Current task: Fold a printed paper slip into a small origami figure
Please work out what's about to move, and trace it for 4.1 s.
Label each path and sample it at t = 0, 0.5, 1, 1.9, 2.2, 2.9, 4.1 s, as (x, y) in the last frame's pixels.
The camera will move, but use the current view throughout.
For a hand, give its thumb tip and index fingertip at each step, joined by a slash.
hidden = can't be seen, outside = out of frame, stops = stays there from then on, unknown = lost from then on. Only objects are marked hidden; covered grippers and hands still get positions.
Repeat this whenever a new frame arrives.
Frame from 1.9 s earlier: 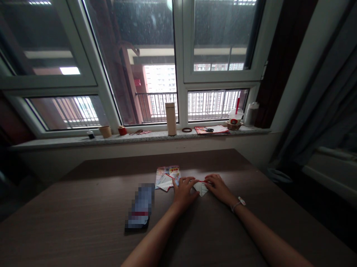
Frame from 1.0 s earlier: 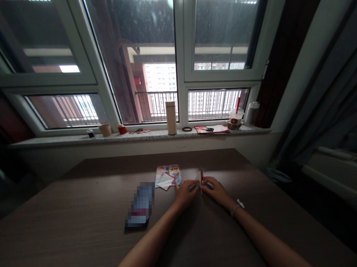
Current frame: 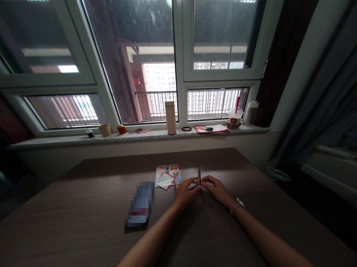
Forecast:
left hand: (199, 186)/(198, 179) (199, 186)/(198, 178) (197, 186)/(196, 178) (193, 186)/(195, 179) (192, 187)/(196, 181) (199, 191)/(198, 187) (199, 191)/(198, 186)
right hand: (202, 183)/(201, 183) (201, 183)/(201, 182) (205, 182)/(203, 177) (209, 185)/(201, 180) (210, 189)/(201, 184) (204, 191)/(201, 186) (202, 190)/(200, 185)

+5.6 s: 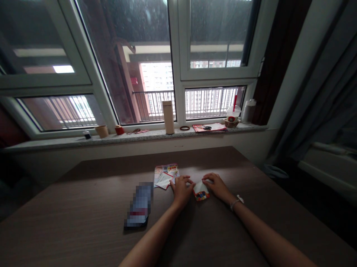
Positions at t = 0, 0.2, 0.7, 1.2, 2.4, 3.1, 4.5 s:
left hand: (192, 183)/(193, 184) (194, 183)/(194, 184) (195, 184)/(195, 187) (195, 185)/(196, 188) (193, 188)/(195, 186) (198, 190)/(196, 186) (199, 191)/(197, 182)
right hand: (204, 181)/(202, 181) (204, 180)/(204, 181) (203, 182)/(204, 184) (204, 183)/(204, 185) (201, 189)/(198, 183) stops

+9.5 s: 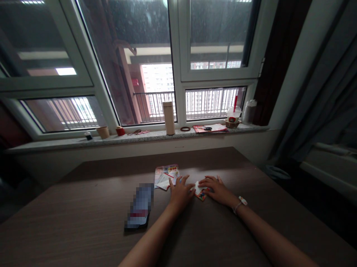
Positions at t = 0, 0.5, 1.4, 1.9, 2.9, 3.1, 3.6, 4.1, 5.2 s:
left hand: (194, 190)/(195, 186) (195, 192)/(195, 186) (195, 191)/(197, 182) (194, 192)/(194, 187) (192, 191)/(190, 193) (192, 192)/(190, 193) (194, 194)/(195, 187) stops
right hand: (203, 192)/(198, 187) (202, 191)/(198, 188) (203, 191)/(198, 187) (203, 191)/(198, 187) (204, 191)/(198, 187) (203, 191)/(198, 187) (204, 191)/(198, 186) (204, 192)/(198, 183) (203, 190)/(210, 191)

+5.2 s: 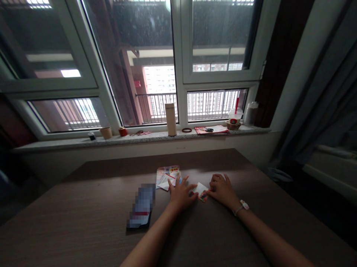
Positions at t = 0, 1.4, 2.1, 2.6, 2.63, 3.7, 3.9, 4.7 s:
folded printed paper slip: (202, 192) (201, 193) (202, 191) (207, 179) (207, 179) (200, 189) stops
left hand: (198, 195)/(196, 186) (197, 196)/(195, 186) (195, 194)/(194, 180) (195, 192)/(193, 176) (195, 192)/(193, 176) (195, 191)/(195, 181) (195, 190)/(194, 184) (197, 192)/(195, 185)
right hand: (205, 191)/(211, 193) (204, 191)/(203, 188) (205, 190)/(206, 186) (212, 178)/(211, 178) (212, 179)/(210, 179) (205, 190)/(200, 188) (205, 190)/(199, 188) (203, 193)/(200, 190)

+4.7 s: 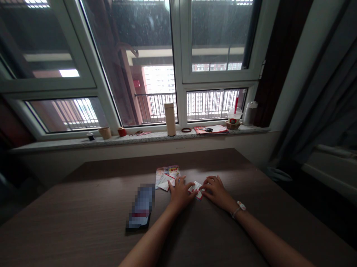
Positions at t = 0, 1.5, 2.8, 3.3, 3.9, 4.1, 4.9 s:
left hand: (196, 192)/(194, 185) (199, 191)/(195, 182) (198, 191)/(195, 182) (198, 191)/(194, 191) (194, 191)/(191, 194) (194, 192)/(190, 189) (198, 195)/(195, 185)

